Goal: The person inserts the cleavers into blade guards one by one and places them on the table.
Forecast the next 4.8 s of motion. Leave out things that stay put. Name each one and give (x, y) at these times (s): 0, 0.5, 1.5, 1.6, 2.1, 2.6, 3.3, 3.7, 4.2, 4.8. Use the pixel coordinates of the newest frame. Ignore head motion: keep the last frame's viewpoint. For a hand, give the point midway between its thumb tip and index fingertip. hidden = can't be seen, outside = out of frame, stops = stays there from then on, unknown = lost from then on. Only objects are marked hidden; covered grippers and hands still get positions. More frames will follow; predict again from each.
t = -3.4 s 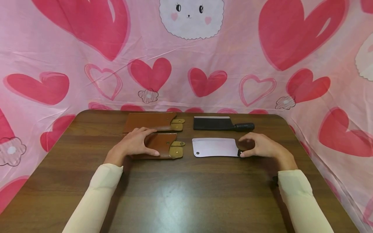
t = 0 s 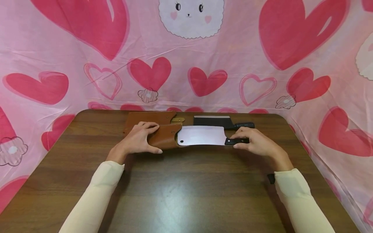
silver cleaver with black handle: (213, 136) (212, 135) (207, 135) (206, 135) (204, 135) (200, 135) (197, 135) (196, 136) (195, 137) (195, 139)
brown leather blade guard: (160, 137) (161, 136) (163, 136) (163, 136) (165, 135) (166, 135) (169, 135) (170, 136) (171, 137) (173, 137)
right hand: (233, 145) (231, 144) (226, 144) (226, 144) (224, 142) (220, 142) (214, 142) (213, 143) (210, 143) (208, 143)

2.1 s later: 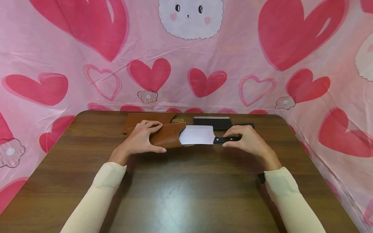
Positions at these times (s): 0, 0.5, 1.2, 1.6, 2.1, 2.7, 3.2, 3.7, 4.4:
silver cleaver with black handle: (203, 136) (200, 135) (196, 136) (196, 137) (195, 138) (194, 140) (194, 140) (195, 140) (197, 143)
brown leather blade guard: (164, 136) (166, 136) (168, 136) (170, 136) (171, 138) (173, 138) (173, 138) (175, 138) (176, 141)
right hand: (224, 143) (220, 142) (214, 143) (213, 144) (210, 144) (208, 144) (208, 144) (207, 145) (208, 148)

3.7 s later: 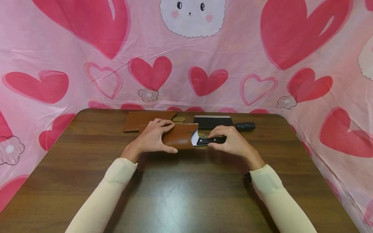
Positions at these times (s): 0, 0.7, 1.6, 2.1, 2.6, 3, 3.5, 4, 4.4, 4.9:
silver cleaver with black handle: (196, 139) (197, 142) (198, 146) stops
brown leather blade guard: (175, 137) (177, 139) (177, 144) stops
left hand: (175, 138) (178, 140) (180, 145) (180, 146) (178, 141) (172, 131) (168, 124) (162, 121) stops
right hand: (208, 144) (209, 147) (209, 151) (208, 152) (212, 148) (219, 139) (228, 132) (235, 126) (239, 124) (241, 124)

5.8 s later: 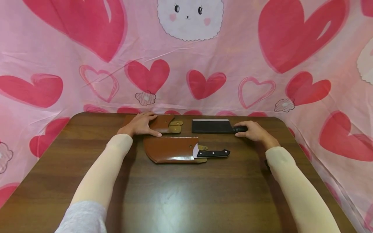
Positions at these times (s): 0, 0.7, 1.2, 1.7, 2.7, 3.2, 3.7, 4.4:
black cleaver: (221, 127) (222, 127) (222, 126) (220, 125) (216, 125) (214, 125) (212, 125) (209, 125)
brown leather blade guard: (154, 124) (155, 124) (154, 122) (155, 122) (162, 125) stops
left hand: (157, 125) (158, 125) (157, 124) (158, 125) (165, 127) stops
right hand: (236, 131) (236, 131) (237, 130) (236, 129) (231, 129) (230, 129) (228, 129) (225, 129)

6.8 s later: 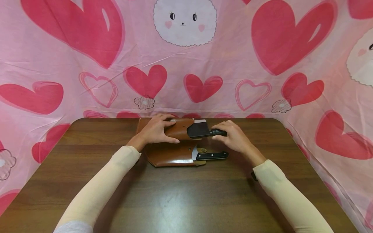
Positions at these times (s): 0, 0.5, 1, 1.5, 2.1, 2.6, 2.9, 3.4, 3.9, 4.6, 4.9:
brown leather blade guard: (172, 129) (172, 129) (171, 129) (172, 128) (173, 128) (174, 128) (175, 128) (177, 128) (179, 127) stops
left hand: (177, 131) (176, 131) (176, 131) (177, 130) (178, 130) (179, 130) (180, 130) (182, 129) (186, 129) stops
right hand: (213, 134) (211, 133) (210, 133) (208, 133) (204, 134) (201, 134) stops

